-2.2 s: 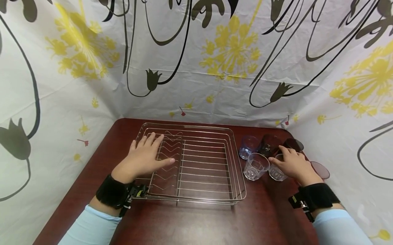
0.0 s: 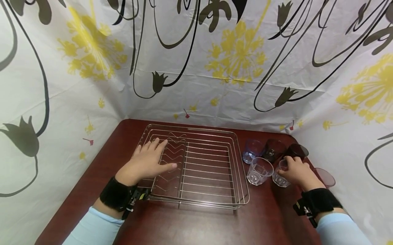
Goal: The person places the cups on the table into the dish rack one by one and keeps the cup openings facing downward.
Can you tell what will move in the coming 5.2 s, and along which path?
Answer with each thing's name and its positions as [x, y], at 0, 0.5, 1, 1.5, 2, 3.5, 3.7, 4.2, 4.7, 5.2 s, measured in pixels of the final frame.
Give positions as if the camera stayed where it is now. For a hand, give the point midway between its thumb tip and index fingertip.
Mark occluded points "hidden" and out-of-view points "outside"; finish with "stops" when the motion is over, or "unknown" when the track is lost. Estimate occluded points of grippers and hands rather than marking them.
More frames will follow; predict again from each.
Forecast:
clear faceted plastic cup: [283, 174] [283, 173] [287, 163] [286, 157] [272, 149] [233, 144] [230, 145] [227, 143] stops
right hand: [286, 166] [286, 164] [289, 154] [286, 147] [272, 140] [232, 135] [229, 136] [226, 135] stops

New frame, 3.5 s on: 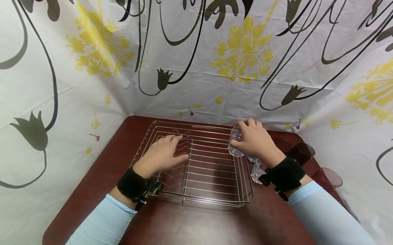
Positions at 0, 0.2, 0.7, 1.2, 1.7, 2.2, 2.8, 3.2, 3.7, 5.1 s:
clear faceted plastic cup: [238, 142] [235, 143] [231, 142] [232, 141] [231, 142] [229, 141] [223, 141] stops
left hand: [187, 146] [189, 146] [198, 146] [203, 145] [210, 145] [214, 147] [218, 148] [219, 148] [217, 145] [218, 141]
right hand: [237, 134] [234, 134] [231, 134] [231, 133] [230, 133] [227, 133] [224, 133] [221, 133] [223, 135] [228, 137]

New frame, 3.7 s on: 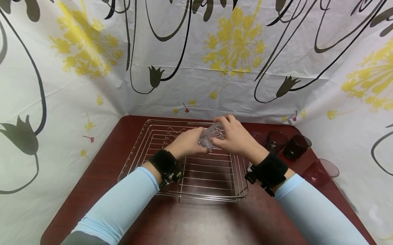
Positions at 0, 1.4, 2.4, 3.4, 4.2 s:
clear faceted plastic cup: [211, 137] [212, 137] [209, 139] [204, 141] [200, 140]
right hand: [215, 130] [220, 133] [230, 132] [241, 134] [238, 135]

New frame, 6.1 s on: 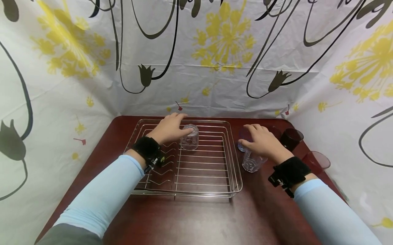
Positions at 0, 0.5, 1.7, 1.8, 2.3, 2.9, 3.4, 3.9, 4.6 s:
dark smoky ribbed cup: [273, 134] [273, 134] [263, 137] [263, 137] [263, 137] [261, 138] [262, 138] [263, 136] [270, 123]
left hand: [192, 123] [188, 127] [184, 129] [184, 129] [183, 129] [181, 130] [182, 130] stops
right hand: [245, 133] [259, 134] [266, 133] [266, 133] [265, 133] [264, 133] [265, 134] [267, 132] [271, 117]

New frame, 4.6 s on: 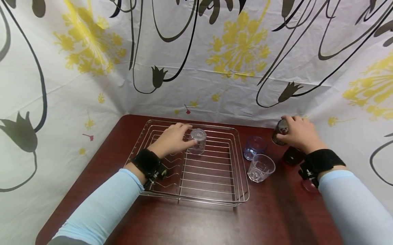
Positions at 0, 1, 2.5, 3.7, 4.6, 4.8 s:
dark smoky ribbed cup: [282, 133] [237, 134] [205, 143] [207, 143] [214, 142] [216, 143]
left hand: [196, 134] [199, 137] [206, 147] [205, 145] [212, 141] [214, 142]
right hand: [282, 126] [236, 131] [206, 143] [211, 143] [231, 129] [238, 126]

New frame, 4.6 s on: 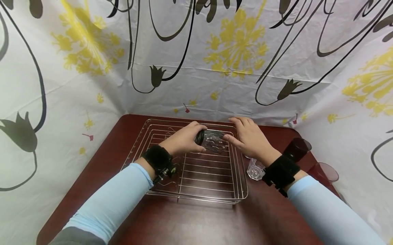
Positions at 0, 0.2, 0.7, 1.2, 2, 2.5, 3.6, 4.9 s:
dark smoky ribbed cup: [212, 140] [214, 141] [218, 143] [219, 145] [222, 147] [224, 146] [223, 143] [218, 142]
left hand: [210, 139] [212, 140] [217, 141] [221, 142] [224, 145] [227, 143] [228, 138] [202, 133]
right hand: [229, 127] [236, 125] [242, 127] [246, 131] [251, 137] unknown

